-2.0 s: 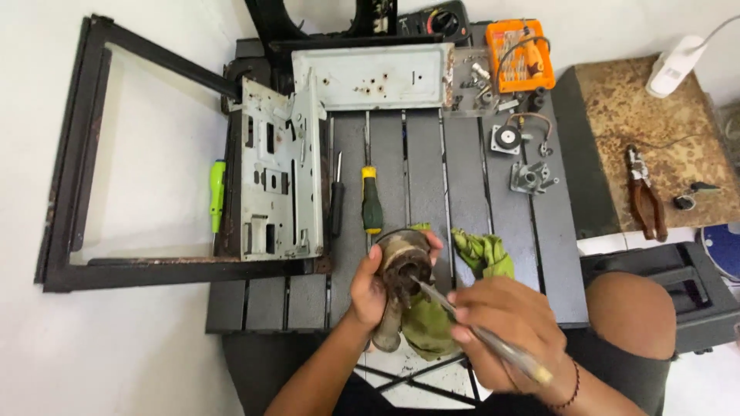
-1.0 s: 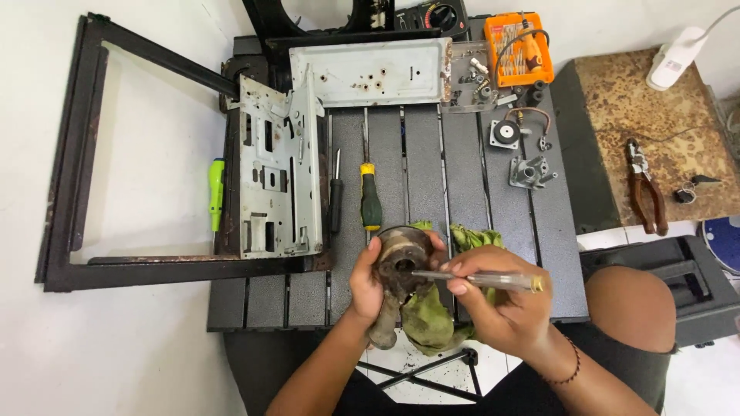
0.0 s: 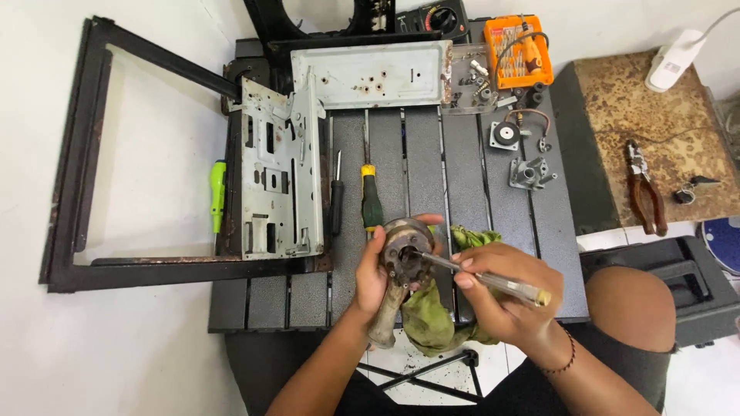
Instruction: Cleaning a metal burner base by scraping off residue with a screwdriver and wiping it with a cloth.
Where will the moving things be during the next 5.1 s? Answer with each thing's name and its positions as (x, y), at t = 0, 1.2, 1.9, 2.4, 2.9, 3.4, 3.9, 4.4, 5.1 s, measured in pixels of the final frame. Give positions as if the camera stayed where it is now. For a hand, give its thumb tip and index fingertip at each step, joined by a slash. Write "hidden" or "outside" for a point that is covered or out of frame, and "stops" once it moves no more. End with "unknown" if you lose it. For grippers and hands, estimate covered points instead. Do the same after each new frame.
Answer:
metal burner base with tube: (404, 263) (396, 257) (399, 256) (398, 258) (399, 255) (403, 262) (406, 272) (411, 279) (413, 279)
clear-handled screwdriver: (486, 278) (462, 288) (467, 284) (462, 295) (460, 295) (474, 284) (489, 252) stops
left hand: (381, 225)/(442, 223) (376, 219)/(430, 230) (384, 216)/(435, 234) (380, 221)/(436, 235) (384, 220)/(433, 227) (387, 228)/(435, 236) (390, 234)/(437, 234) (399, 243)/(450, 244) (398, 243)/(448, 246)
right hand: (460, 276)/(465, 269) (436, 289)/(431, 270) (438, 281)/(435, 267) (428, 287)/(426, 283) (426, 280)/(427, 278) (440, 279)/(437, 273) (462, 252)/(457, 246) (466, 253)/(463, 245) (463, 258)/(463, 251)

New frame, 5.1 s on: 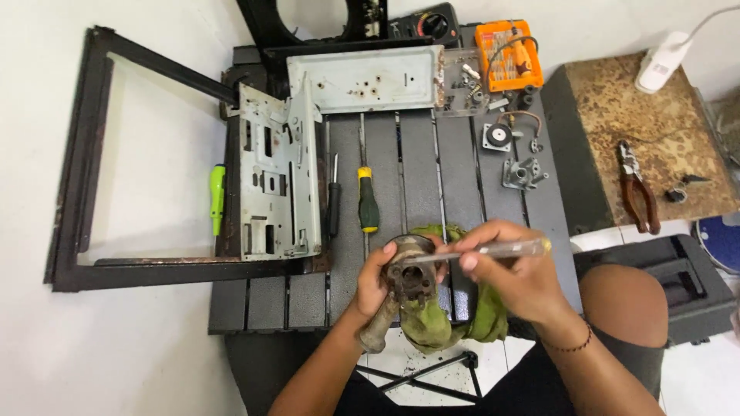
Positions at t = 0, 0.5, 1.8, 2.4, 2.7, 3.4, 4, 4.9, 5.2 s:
metal burner base with tube: (408, 280) (408, 279) (410, 279) (410, 279) (409, 279) (397, 266) (402, 267) stops
clear-handled screwdriver: (483, 252) (465, 243) (475, 246) (472, 255) (477, 249) (490, 273) (438, 262) (408, 249) (412, 244)
left hand: (394, 245)/(443, 247) (394, 245)/(440, 245) (398, 241)/(443, 247) (397, 243)/(442, 245) (395, 243)/(441, 240) (374, 234)/(424, 235) (380, 234)/(428, 233) stops
right hand: (456, 258)/(457, 252) (462, 239)/(452, 240) (453, 259)/(453, 249) (447, 266)/(446, 254) (455, 260)/(453, 249) (559, 303)/(450, 257) (435, 275)/(420, 252) (429, 265)/(413, 247) (436, 261)/(421, 246)

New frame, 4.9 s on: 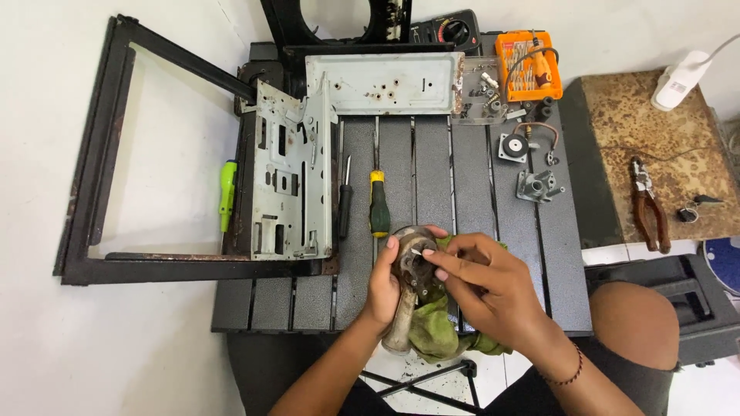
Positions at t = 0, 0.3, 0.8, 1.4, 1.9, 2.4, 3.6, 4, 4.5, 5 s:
clear-handled screwdriver: (421, 254) (425, 250) (421, 266) (430, 271) (426, 275) (427, 270) (432, 258) (434, 255) (430, 261) (441, 254)
right hand: (441, 272)/(427, 252) (449, 268)/(435, 253) (443, 280)/(427, 263) (445, 282)/(434, 269) (449, 283)/(435, 275) (450, 279)/(438, 273) (462, 269)/(445, 262) (457, 267)/(444, 255) (459, 271)/(443, 271) (459, 260)/(450, 260)

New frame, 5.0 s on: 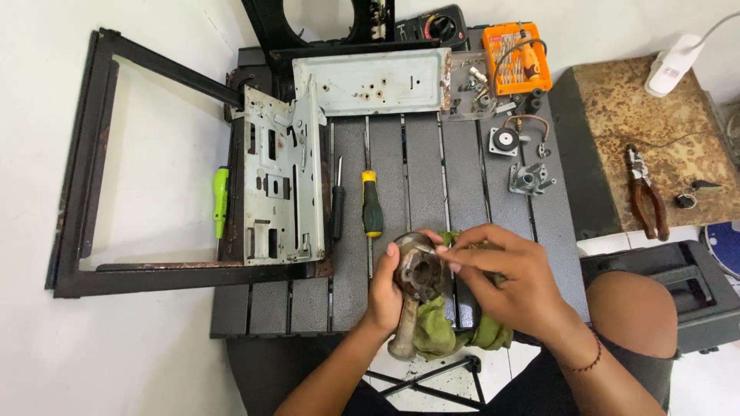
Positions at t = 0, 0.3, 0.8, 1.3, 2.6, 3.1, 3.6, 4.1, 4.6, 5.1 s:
clear-handled screwdriver: (432, 251) (425, 257) (422, 260) (423, 265) (429, 260) (427, 263) (427, 268) (428, 264) (425, 268) (430, 249)
right hand: (451, 256)/(441, 256) (454, 266)/(435, 259) (452, 267)/(429, 262) (446, 271)/(428, 264) (459, 260)/(440, 261) (454, 262)/(436, 261) (453, 272)/(434, 265) (454, 269)/(434, 260) (455, 272)/(435, 267) (459, 259)/(440, 250)

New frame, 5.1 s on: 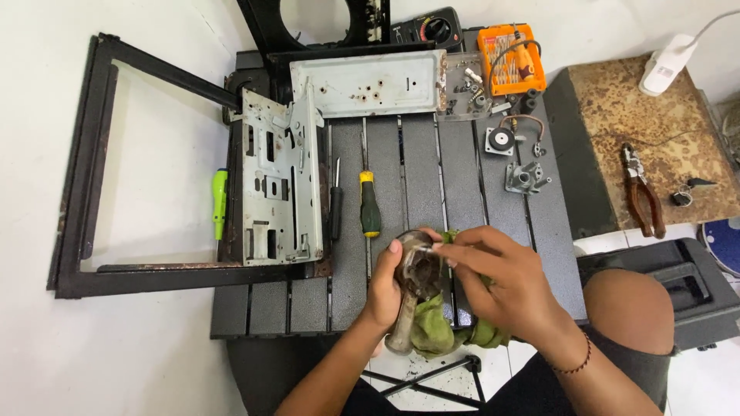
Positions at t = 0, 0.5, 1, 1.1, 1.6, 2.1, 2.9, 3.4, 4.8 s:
clear-handled screwdriver: (427, 250) (412, 253) (412, 262) (415, 248) (413, 257) (413, 264) (415, 249) (417, 252) (430, 252)
left hand: (397, 242)/(438, 243) (382, 242)/(427, 234) (384, 237)/(431, 232) (385, 236)/(430, 231) (384, 238)/(430, 235) (386, 239)/(432, 233) (386, 241)/(428, 238) (385, 241)/(427, 237) (378, 231)/(432, 228)
right hand: (456, 258)/(436, 250) (450, 266)/(420, 256) (444, 265)/(418, 263) (449, 255)/(426, 252) (442, 258)/(423, 264) (442, 261)/(420, 264) (453, 263)/(425, 257) (452, 261)/(426, 255) (454, 251)/(430, 249)

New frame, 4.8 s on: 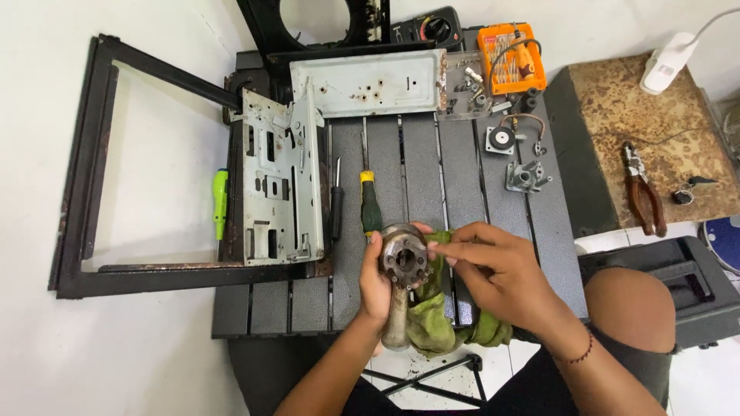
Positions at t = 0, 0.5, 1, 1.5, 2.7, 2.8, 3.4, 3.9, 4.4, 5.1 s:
clear-handled screwdriver: (429, 250) (435, 249) (434, 264) (432, 265) (437, 262) (437, 251) (438, 252) (436, 247) (434, 263) (430, 255)
left hand: (377, 229)/(431, 226) (392, 225)/(439, 232) (393, 226)/(441, 238) (392, 228)/(440, 239) (394, 227)/(441, 241) (395, 225)/(441, 237) (393, 227)/(443, 241) (390, 226)/(439, 241) stops
right hand: (453, 248)/(430, 247) (471, 249)/(446, 249) (475, 261)/(444, 265) (473, 259)/(440, 265) (475, 257)/(444, 260) (483, 249)/(452, 249) (474, 247)/(447, 247) (470, 245)/(442, 241) (463, 257)/(436, 256) (459, 256)/(432, 249)

